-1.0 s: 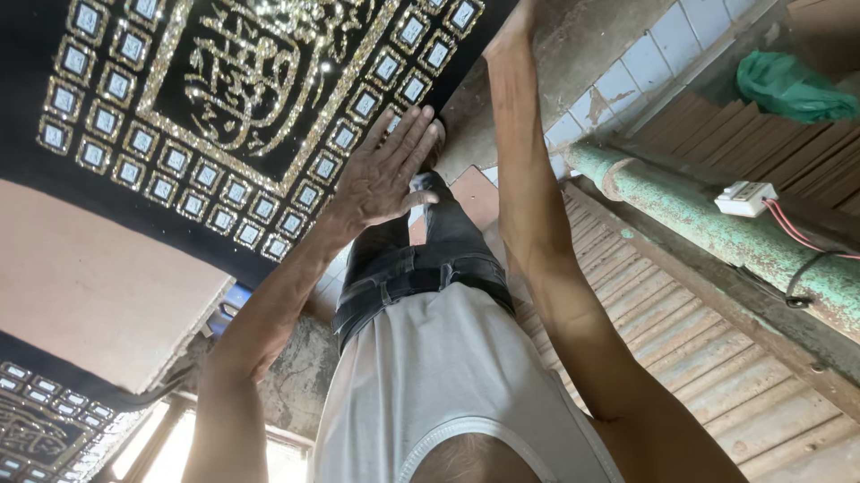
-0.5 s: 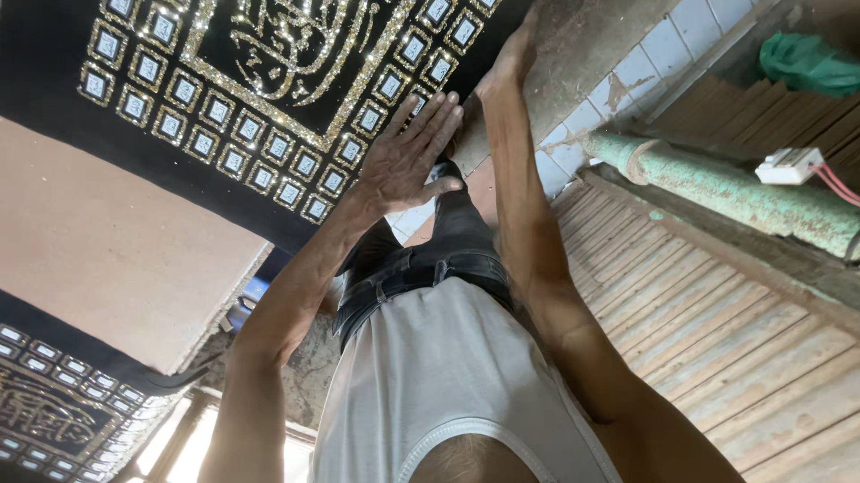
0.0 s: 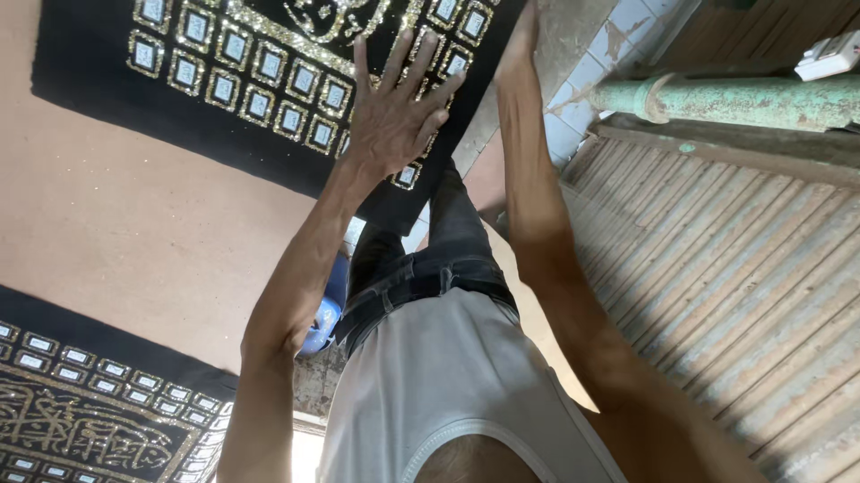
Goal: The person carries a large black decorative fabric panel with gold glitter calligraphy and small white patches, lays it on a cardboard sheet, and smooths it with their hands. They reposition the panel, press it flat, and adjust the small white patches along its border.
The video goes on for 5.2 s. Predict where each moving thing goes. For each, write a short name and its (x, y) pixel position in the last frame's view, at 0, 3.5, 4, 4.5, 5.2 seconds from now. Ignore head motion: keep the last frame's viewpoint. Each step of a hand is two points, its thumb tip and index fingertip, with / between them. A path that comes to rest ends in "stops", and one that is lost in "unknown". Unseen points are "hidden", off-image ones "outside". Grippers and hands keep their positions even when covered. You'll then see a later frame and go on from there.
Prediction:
black fabric panel with gold calligraphy: (309, 34) (384, 74) (391, 107) (376, 115) outside
right hand: outside (450, 141)/(429, 134) (454, 143)/(435, 141) (474, 154)/(497, 94) (406, 171)/(370, 119)

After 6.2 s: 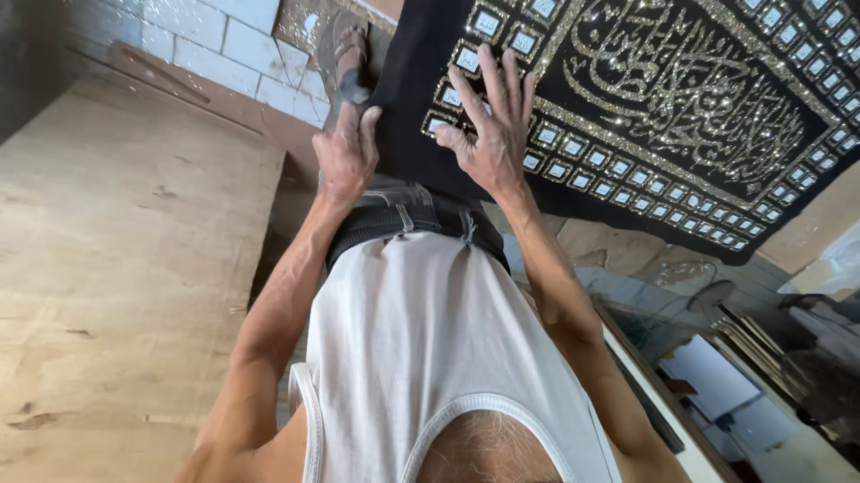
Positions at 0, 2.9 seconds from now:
black fabric panel with gold calligraphy: (679, 94) (648, 104)
right hand: (432, 130)/(452, 69) (643, 25)/outside

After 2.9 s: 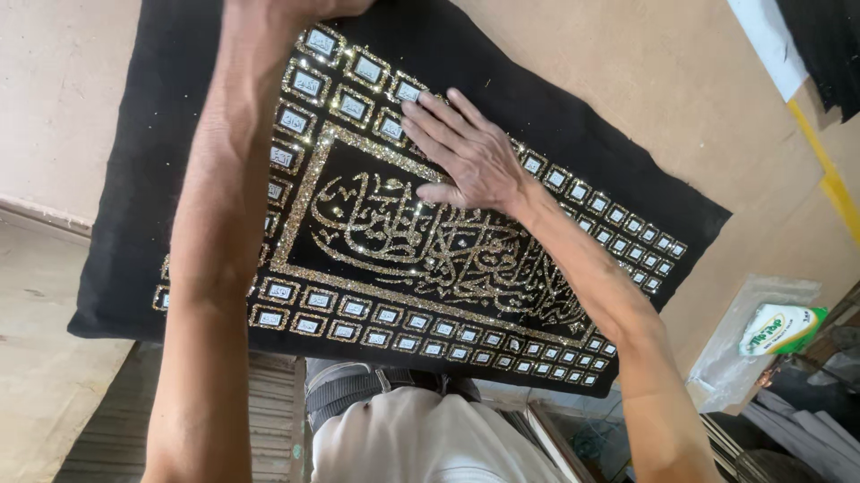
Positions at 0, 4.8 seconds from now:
black fabric panel with gold calligraphy: (450, 255) (411, 195)
right hand: (420, 194)/(409, 118) (584, 334)/(588, 329)

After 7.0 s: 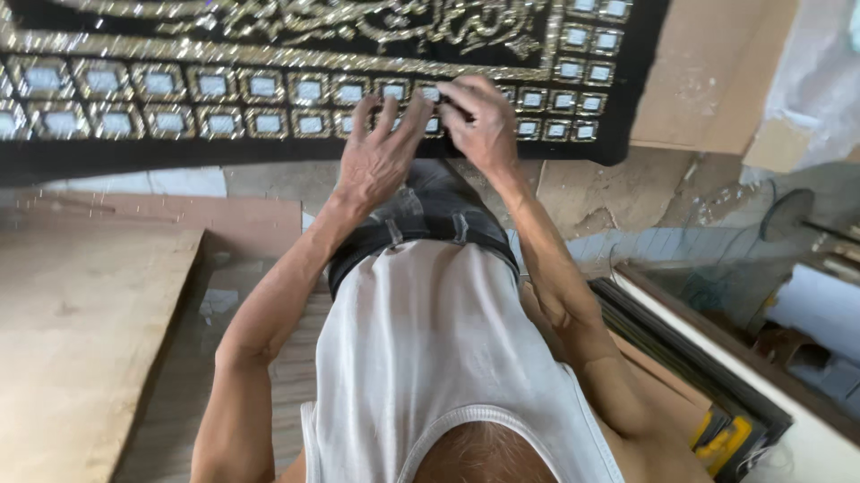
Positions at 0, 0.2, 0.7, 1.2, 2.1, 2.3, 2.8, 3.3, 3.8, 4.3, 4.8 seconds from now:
left hand: (400, 144)/(422, 100) (392, 154)/(411, 106) (386, 149)/(362, 107) (389, 162)/(358, 108) (410, 160)/(380, 110) (397, 147)/(398, 100) (419, 136)/(426, 97) (433, 143)/(437, 102) stops
right hand: (437, 109)/(436, 87) (485, 114)/(486, 93) (753, 163)/(766, 131) (753, 150)/(772, 118) (743, 138)/(764, 107) (626, 141)/(621, 96) (479, 126)/(452, 94) (478, 129)/(458, 99) (487, 121)/(471, 94) stops

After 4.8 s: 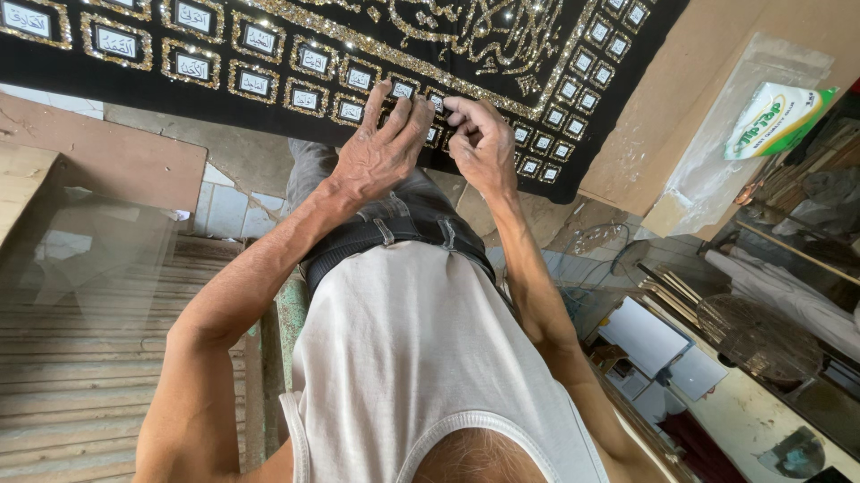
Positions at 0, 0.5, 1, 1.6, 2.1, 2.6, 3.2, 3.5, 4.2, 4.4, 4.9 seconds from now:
left hand: (409, 144)/(427, 105) (407, 142)/(424, 102) (408, 138)/(427, 99) (399, 135)/(410, 87) (392, 126)/(405, 80) (399, 117)/(408, 75) (396, 113)/(405, 69) (402, 112)/(406, 69) (366, 130)/(394, 80) (375, 139)/(390, 84) (404, 134)/(384, 84)
right hand: (463, 137)/(449, 104) (459, 139)/(445, 102) (475, 150)/(467, 123) (532, 171)/(530, 142) (543, 157)/(545, 125) (539, 147)/(536, 113) (535, 146)/(534, 113) (535, 140)/(534, 106) (559, 191)/(562, 172) (561, 208)/(556, 204) (572, 181)/(564, 159)

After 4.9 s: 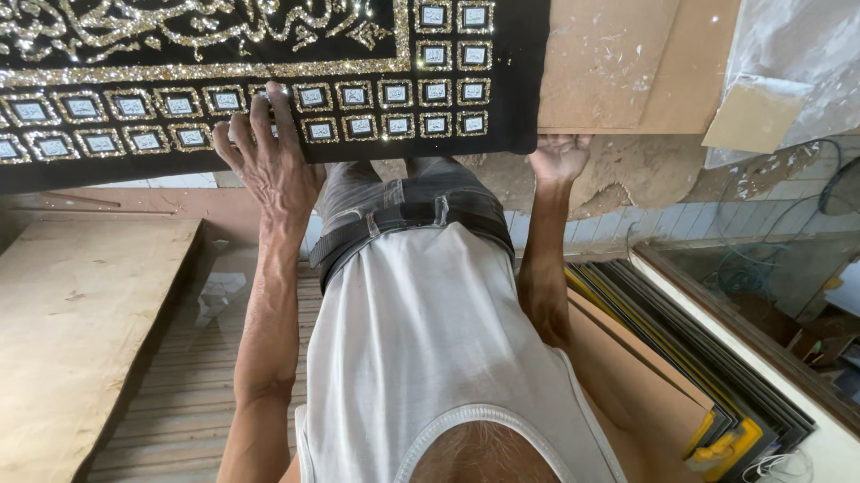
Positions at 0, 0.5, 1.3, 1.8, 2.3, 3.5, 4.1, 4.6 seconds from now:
black fabric panel with gold calligraphy: (188, 27) (188, 27) (188, 27) (168, 7) outside (244, 57) (266, 26) (225, 12)
left hand: (324, 131)/(267, 93) (319, 132)/(262, 92) (327, 137)/(266, 93) (317, 154)/(260, 95) (490, 144)/(518, 72) (497, 189)/(494, 168) (467, 164)/(456, 135) (304, 144)/(303, 129)
right hand: (597, 111)/(577, 87) (627, 125)/(566, 88) (610, 145)/(540, 107) (520, 156)/(522, 139) (541, 140)/(533, 127) outside (464, 79)/outside (336, 135)/(296, 64)

